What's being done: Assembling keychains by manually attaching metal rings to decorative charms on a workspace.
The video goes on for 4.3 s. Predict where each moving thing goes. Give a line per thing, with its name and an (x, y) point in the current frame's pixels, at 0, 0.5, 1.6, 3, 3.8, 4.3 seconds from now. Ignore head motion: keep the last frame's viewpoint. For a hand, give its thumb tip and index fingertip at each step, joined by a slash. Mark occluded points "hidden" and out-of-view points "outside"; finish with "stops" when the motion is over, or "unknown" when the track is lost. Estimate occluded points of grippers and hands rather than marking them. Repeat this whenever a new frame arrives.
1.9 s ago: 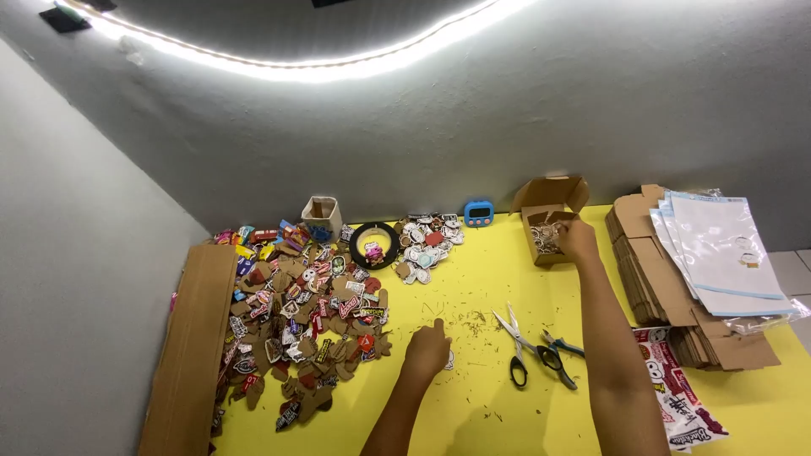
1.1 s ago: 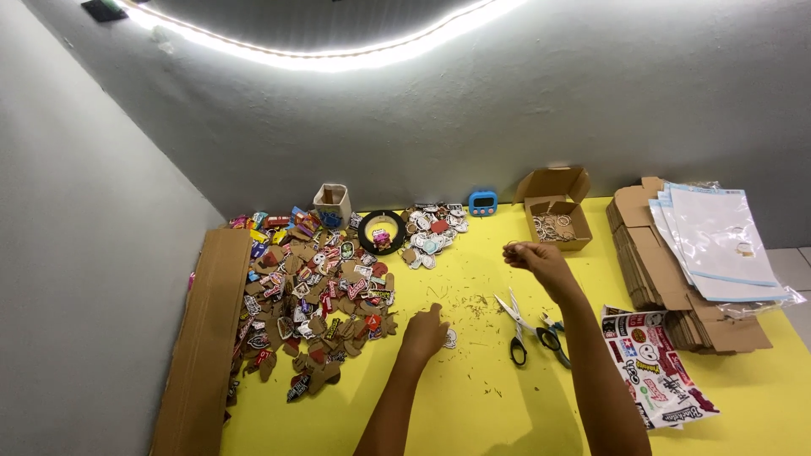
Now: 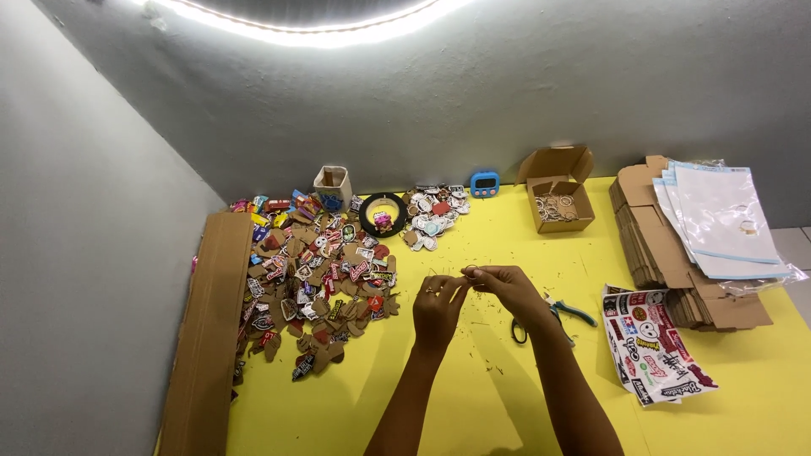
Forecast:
metal key ring with chain: (471, 271) (469, 276) (461, 298) hidden hidden (454, 303)
teal-handled pliers: (561, 309) (561, 309) (561, 309) (561, 309) (571, 303) (483, 309)
left hand: (467, 283)/(464, 284) (464, 288)/(463, 291) (459, 296)/(457, 296) (440, 305)/(441, 304) (441, 302)/(442, 303) (454, 304)/(455, 305)
right hand: (474, 271)/(463, 270) (476, 277)/(465, 274) (466, 299)/(464, 296) (549, 331)/(569, 311) (554, 317)/(570, 308) (472, 321)/(482, 307)

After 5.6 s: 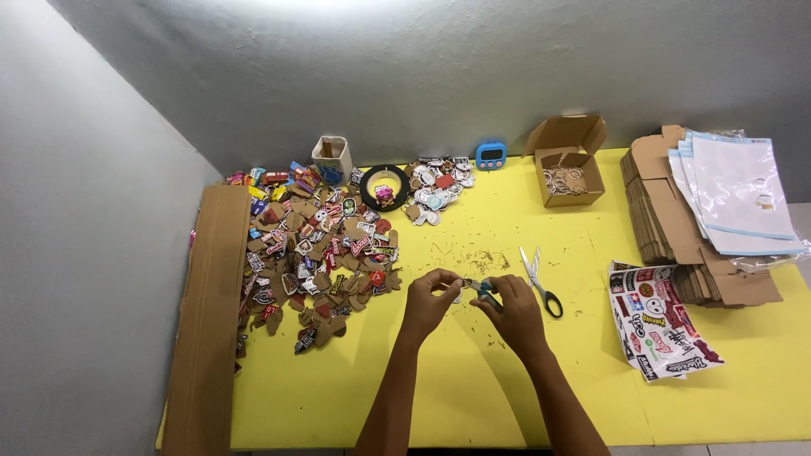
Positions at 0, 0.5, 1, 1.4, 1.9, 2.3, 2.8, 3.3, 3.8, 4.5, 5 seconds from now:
metal key ring with chain: (461, 284) (461, 284) (461, 285) (459, 286) (462, 298) (464, 303) (461, 291) (462, 290) (463, 286) (461, 282) (474, 282)
left hand: (463, 285)/(462, 284) (460, 287)/(459, 285) (459, 286)/(458, 284) (459, 289)/(447, 276) (461, 294)/(453, 274) (464, 296)/(458, 277) (459, 289)/(444, 275) (459, 288)/(443, 276) (461, 288)/(438, 280) (459, 286)/(443, 285) (456, 291)/(445, 272)

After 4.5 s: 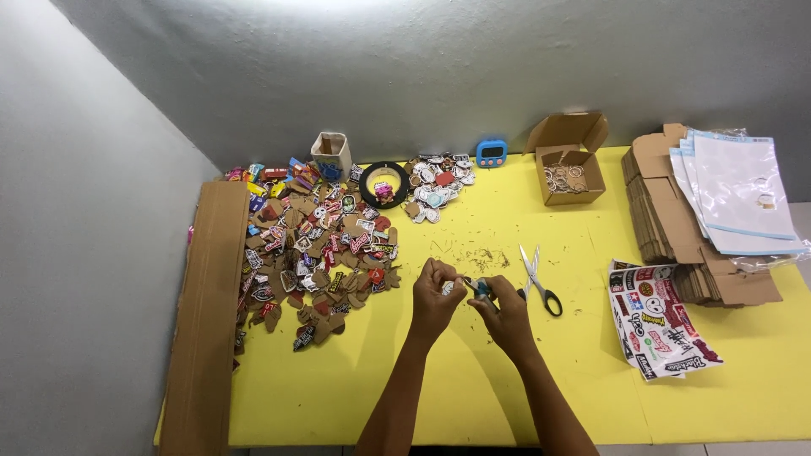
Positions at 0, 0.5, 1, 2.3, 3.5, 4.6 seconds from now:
metal key ring with chain: (463, 280) (475, 280) (485, 273) (469, 283) stops
teal-handled pliers: (480, 289) (496, 283) (504, 283) (490, 292) stops
left hand: (460, 284)/(444, 283) (456, 289)/(446, 270) (456, 279)/(460, 278) (460, 277)/(467, 269) (467, 284)/(467, 280) (462, 280)/(463, 276)
right hand: (467, 300)/(478, 288) (481, 294)/(497, 282) (488, 289)/(502, 279) (486, 300)/(486, 294) (486, 302)/(485, 301) (475, 301)/(489, 291)

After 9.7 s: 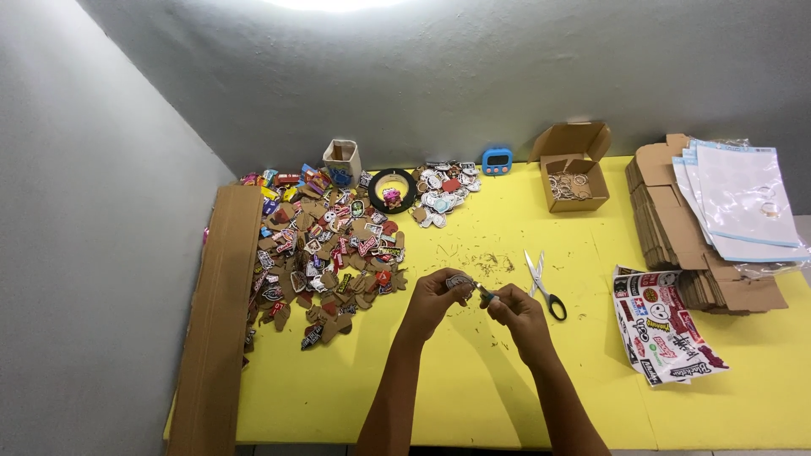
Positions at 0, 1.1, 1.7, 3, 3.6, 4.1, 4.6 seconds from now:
metal key ring with chain: (470, 294) (473, 290) (471, 288) hidden (442, 376) stops
white printed cardboard charm: (457, 281) (455, 280) (454, 278) (460, 284) (438, 286) (436, 273) (436, 273)
teal-handled pliers: (488, 296) (485, 297) (492, 295) (499, 281) (504, 285) (521, 292) (521, 292)
left hand: (471, 286)/(468, 280) (468, 282)/(467, 277) (466, 283)/(465, 277) (470, 288)/(470, 285) (451, 289)/(450, 280) (432, 385)/(434, 301) (440, 325)/(420, 262)
right hand: (490, 301)/(489, 301) (490, 296)/(485, 302) (480, 301)/(493, 298) (496, 282)/(499, 290) (489, 289)/(508, 284) (454, 329)/(462, 295) (465, 299)/(469, 290)

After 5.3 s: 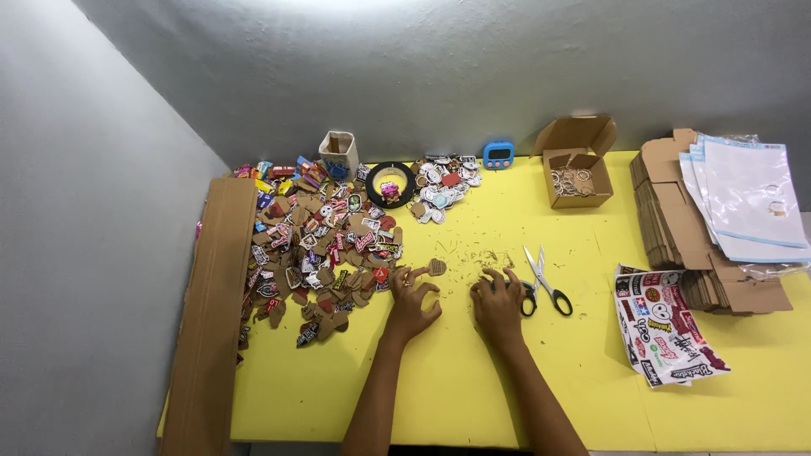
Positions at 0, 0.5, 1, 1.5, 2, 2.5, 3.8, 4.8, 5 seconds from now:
metal key ring with chain: (441, 373) (441, 373) (441, 373) (441, 373) (481, 294) (478, 293) (471, 292) stops
white printed cardboard charm: (436, 267) (436, 267) (436, 267) (442, 269) (444, 277) (462, 287) stops
black-handled scissors: (540, 279) (540, 279) (559, 280) stops
left hand: (436, 306)/(435, 294) (438, 297)/(435, 298) (438, 289)/(434, 279) (442, 275)/(436, 266) (439, 282)/(442, 278) (457, 288)/(460, 279) (463, 284)/(465, 278) stops
right hand: (475, 291)/(476, 290) (477, 287)/(482, 287) (513, 278)/(523, 270) (486, 299)/(490, 299) (487, 291)/(479, 290) (481, 281)/(481, 277) (473, 284)/(475, 284) (479, 279)/(476, 281) (479, 287)/(476, 287)

